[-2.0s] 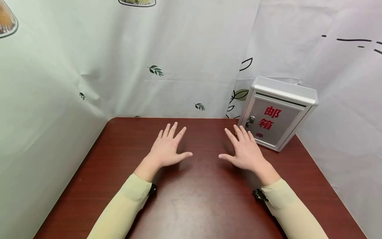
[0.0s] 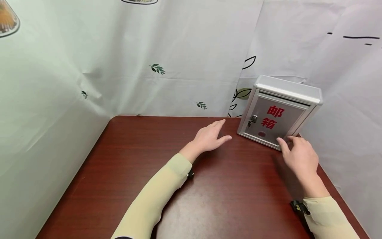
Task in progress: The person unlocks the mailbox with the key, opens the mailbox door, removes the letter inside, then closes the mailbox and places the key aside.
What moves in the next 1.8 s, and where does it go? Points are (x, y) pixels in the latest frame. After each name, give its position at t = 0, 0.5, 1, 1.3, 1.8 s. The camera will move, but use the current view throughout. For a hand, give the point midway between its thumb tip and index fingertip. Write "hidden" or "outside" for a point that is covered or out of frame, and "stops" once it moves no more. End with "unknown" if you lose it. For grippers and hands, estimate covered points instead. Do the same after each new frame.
left hand: (226, 128) (229, 124) (237, 120) (240, 118) (243, 117)
right hand: (282, 140) (297, 136) stops

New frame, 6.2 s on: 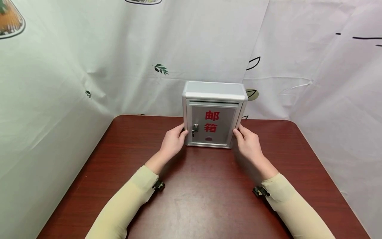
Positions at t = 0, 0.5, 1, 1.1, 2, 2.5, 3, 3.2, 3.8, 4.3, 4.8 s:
silver mailbox: (213, 116) (205, 115) stops
black-headed keys: (195, 129) (188, 131) stops
left hand: (184, 127) (178, 128) (175, 131) stops
right hand: (233, 127) (227, 126) (225, 127) (225, 127) (230, 126) (219, 133) (200, 137) (194, 135) (184, 136) stops

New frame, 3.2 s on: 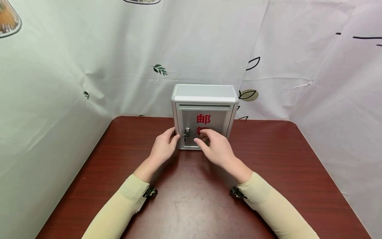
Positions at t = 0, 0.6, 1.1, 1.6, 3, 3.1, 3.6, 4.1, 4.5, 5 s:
right hand: (195, 137) (185, 137) (183, 136) (184, 136) (184, 135) (184, 135) (183, 135) stops

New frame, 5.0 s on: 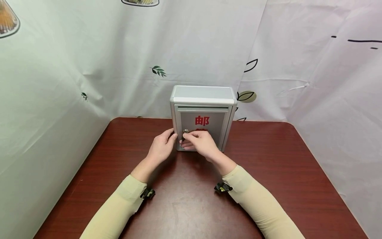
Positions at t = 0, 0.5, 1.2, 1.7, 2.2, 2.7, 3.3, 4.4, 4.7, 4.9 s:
black-headed keys: (184, 136) (184, 137) (184, 142) (186, 147) (190, 153) (196, 159) (203, 162) (216, 166) (221, 167) (224, 168)
right hand: (179, 137) (179, 139) (180, 145) (182, 150) (187, 157) (193, 163) (200, 165) (213, 169) (218, 170) (221, 170)

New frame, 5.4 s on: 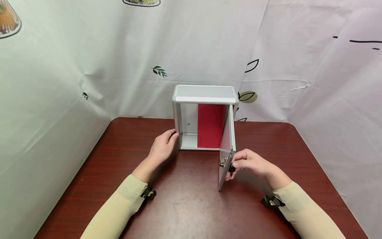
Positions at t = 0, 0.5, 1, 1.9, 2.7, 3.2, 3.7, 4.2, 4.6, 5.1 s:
black-headed keys: (232, 169) (238, 169) (242, 169) stops
left hand: (174, 132) (173, 132) (173, 132) (172, 133) (187, 134) (193, 132) (198, 129) (202, 128) (203, 130) (206, 130)
right hand: (229, 171) (234, 171) (239, 171) stops

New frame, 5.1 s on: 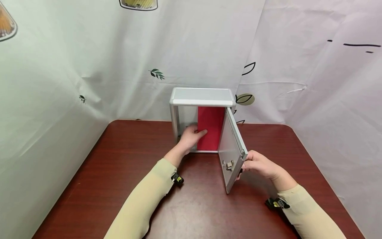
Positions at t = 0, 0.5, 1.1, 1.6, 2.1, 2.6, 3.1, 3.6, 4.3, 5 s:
red envelope: (210, 129) (208, 129) (202, 133) (186, 136) (164, 136) (150, 135) (140, 136) (135, 141) (134, 146) (136, 147)
left hand: (204, 132) (201, 133) (193, 138) (178, 141) (156, 141) (143, 139) (133, 138) (127, 141) (125, 147) (121, 149)

